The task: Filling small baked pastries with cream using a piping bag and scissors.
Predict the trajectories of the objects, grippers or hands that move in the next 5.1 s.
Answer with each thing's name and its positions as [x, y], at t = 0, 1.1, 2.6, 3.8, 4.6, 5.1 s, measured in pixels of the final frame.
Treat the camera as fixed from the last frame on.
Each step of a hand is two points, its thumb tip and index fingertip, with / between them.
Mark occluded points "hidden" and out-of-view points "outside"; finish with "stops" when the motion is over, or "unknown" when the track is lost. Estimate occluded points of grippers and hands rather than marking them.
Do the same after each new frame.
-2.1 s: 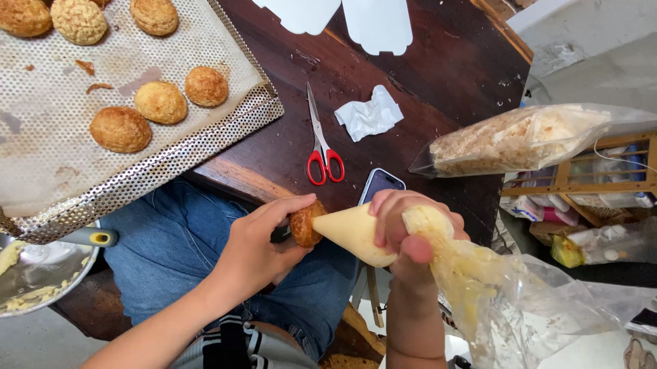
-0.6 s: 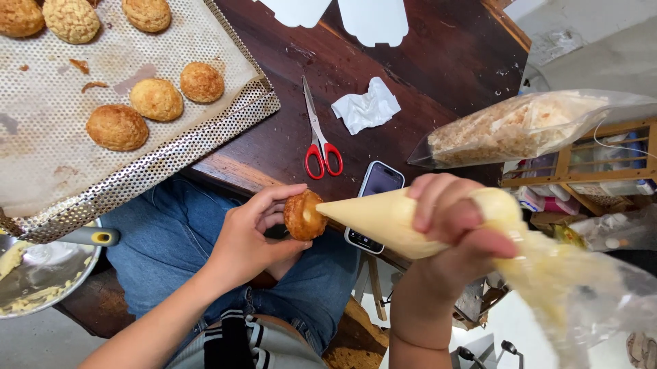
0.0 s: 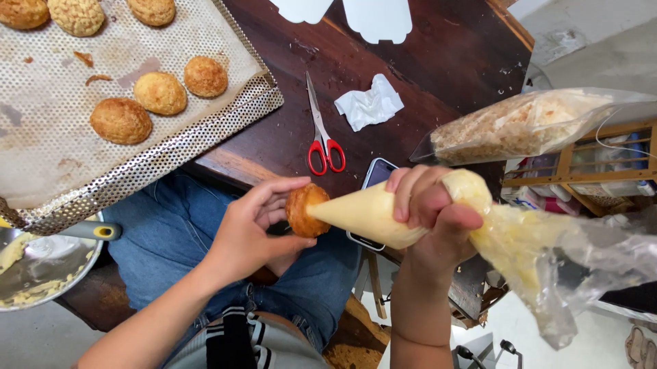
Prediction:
cream-filled piping bag: [390, 214] [324, 128] outside [450, 161] [143, 262] [218, 215]
round golden-brown pastry: [306, 210] [253, 164] outside [122, 144] [111, 110] [111, 110]
left hand: [310, 245]/[307, 182] [253, 197]/[252, 138] [11, 249]/outside [126, 161]/[126, 120] [67, 306]/[42, 288] [125, 280]/[124, 273]
right hand: [481, 224]/[427, 231] [393, 68]/[358, 122] outside [541, 161]/[488, 169] [119, 284]/[130, 255] [243, 201]/[236, 212]

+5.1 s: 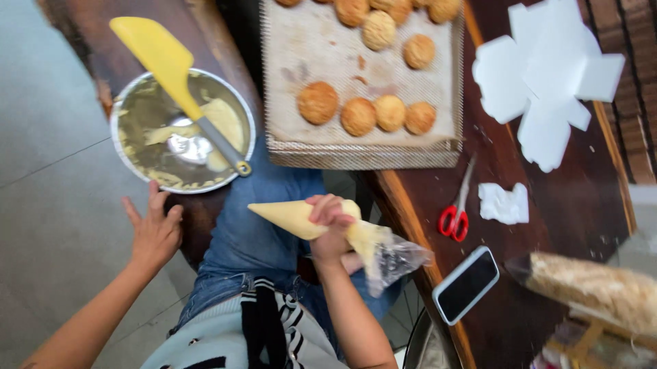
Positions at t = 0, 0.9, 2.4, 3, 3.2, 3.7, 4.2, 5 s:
cream-filled piping bag: [313, 219] outside [429, 331] [426, 309] [427, 311] [423, 317] [437, 308] [447, 312]
red-handled scissors: [459, 206] [459, 206] [468, 209] [530, 294] [506, 293] [491, 299] [544, 296] [527, 298]
crumpled white tissue: [504, 203] [532, 192] [534, 226] stops
oval golden-brown pastry: outside outside outside outside outside outside [418, 199] [410, 231]
left hand: [175, 217]/[178, 211] [486, 187]/[508, 182] [448, 183]/[446, 181] [444, 274]/[468, 262] [368, 76]/[390, 44] [302, 8]/outside [376, 184]/[394, 175] [378, 205]/[389, 220]
right hand: [348, 223]/[325, 224] outside [500, 357]/[461, 348] [497, 332]/[476, 301] [501, 336]/[485, 294] [493, 352]/[480, 322] outside/[492, 313] outside/[462, 307]

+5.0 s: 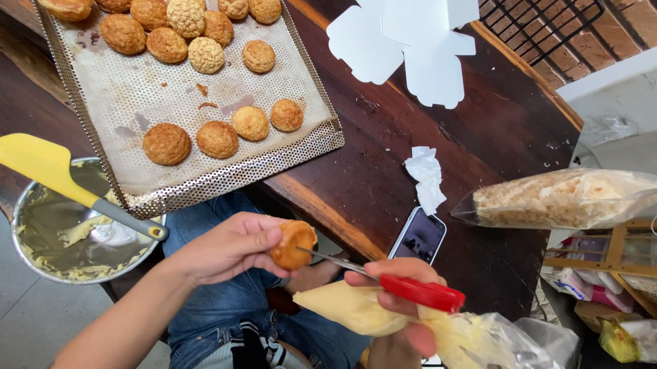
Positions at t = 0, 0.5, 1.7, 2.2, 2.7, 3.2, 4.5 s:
cream-filled piping bag: [370, 309] [377, 298] [369, 301] [404, 239] [447, 241] [422, 278] [412, 280]
red-handled scissors: [380, 279] [393, 250] [388, 249] [401, 201] [388, 182] stops
oval golden-brown pastry: [293, 245] [302, 230] [269, 237] [286, 246] [302, 255] [325, 254] [329, 256]
left hand: [275, 227]/[306, 232] [294, 247]/[307, 207] [281, 265]/[271, 218] outside/[277, 337] [308, 292]/[309, 234] [320, 286]/[328, 230] [322, 284]/[334, 233]
right hand: [441, 350]/[386, 296] [436, 314]/[399, 257] [456, 301]/[408, 252] [448, 210]/[426, 210] [520, 241]/[482, 252] [553, 305]/[477, 306] [516, 329]/[453, 310]

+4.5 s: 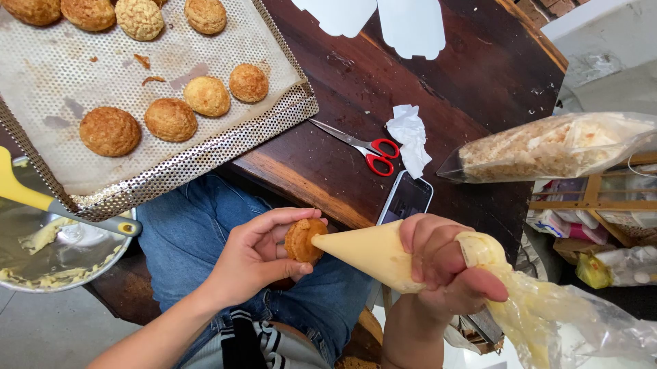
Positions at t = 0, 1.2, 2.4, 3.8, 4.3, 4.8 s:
cream-filled piping bag: [398, 255] [421, 257] [463, 316] [325, 256] [291, 232] [366, 264]
red-handled scissors: [364, 147] [364, 147] [364, 147] [340, 199] [292, 190] [384, 230]
oval golden-brown pastry: [306, 241] [290, 232] hidden [130, 81] stops
left hand: [305, 268]/[312, 212] [290, 262]/[293, 204] unknown
right hand: [509, 300]/[442, 281] [581, 313]/[494, 286] [566, 342]/[512, 340] [356, 212]/[349, 205] [293, 184]/[293, 164] [417, 227]/[414, 211]

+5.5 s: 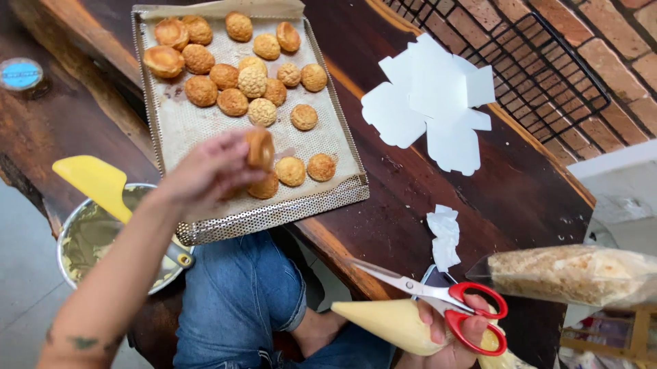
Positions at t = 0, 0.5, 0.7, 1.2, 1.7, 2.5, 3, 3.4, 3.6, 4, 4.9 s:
cream-filled piping bag: [406, 324] [409, 334] [413, 335] [406, 344] [413, 327] [383, 313] [388, 313] [389, 311] [394, 315] [385, 315] [421, 293]
red-handled scissors: [436, 297] [441, 310] [443, 310] [437, 321] [461, 309] [417, 280] [445, 272] [450, 266] [457, 267] [430, 265] [441, 239]
oval golden-brown pastry: [259, 150] [199, 137] [185, 152] [194, 152] stops
small golden pastry: [303, 117] [303, 117] [303, 117] [303, 117] [321, 183] [322, 238] [327, 245] [319, 241] [319, 239] [322, 247] [315, 272]
left hand: [246, 147]/[260, 135] [208, 155]/[204, 126] [186, 156]/[187, 136] [288, 123]/[309, 99] [301, 164]/[328, 168] [305, 231]/[332, 220] [320, 276]/[317, 235] [312, 274]/[328, 205] [315, 274]/[326, 200] [319, 278]/[332, 216] [322, 306]/[312, 237]
right hand: [486, 322]/[467, 310] [496, 345]/[476, 322] [494, 339]/[473, 327] [484, 350]/[471, 324] [507, 362]/[484, 341] [426, 333]/[433, 309] [450, 314]/[450, 292] [446, 313]/[447, 293] [460, 322]/[463, 299] [439, 317]/[444, 298] [472, 266]/[468, 254]

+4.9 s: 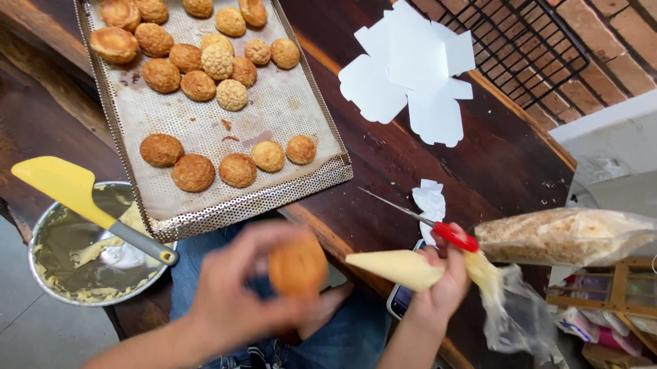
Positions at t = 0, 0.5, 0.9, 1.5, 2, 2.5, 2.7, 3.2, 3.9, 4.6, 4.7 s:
cream-filled piping bag: [413, 270] [412, 241] [432, 218] [421, 260] [402, 271] [399, 273] [399, 272] [406, 258] [397, 265] stops
red-handled scissors: [429, 222] [410, 196] [410, 186] stops
small golden pastry: [298, 265] [303, 256] [306, 250] [311, 241] [324, 253] stops
right hand: [462, 239]/[457, 227] [446, 223]/[435, 209] [461, 211]/[442, 196] [557, 286]/[489, 279] [518, 302]/[460, 290] [502, 307]/[453, 293] [495, 308]/[448, 293] [497, 272]/[454, 255] [502, 290]/[453, 273] [488, 300]/[442, 279] [498, 303]/[447, 280]

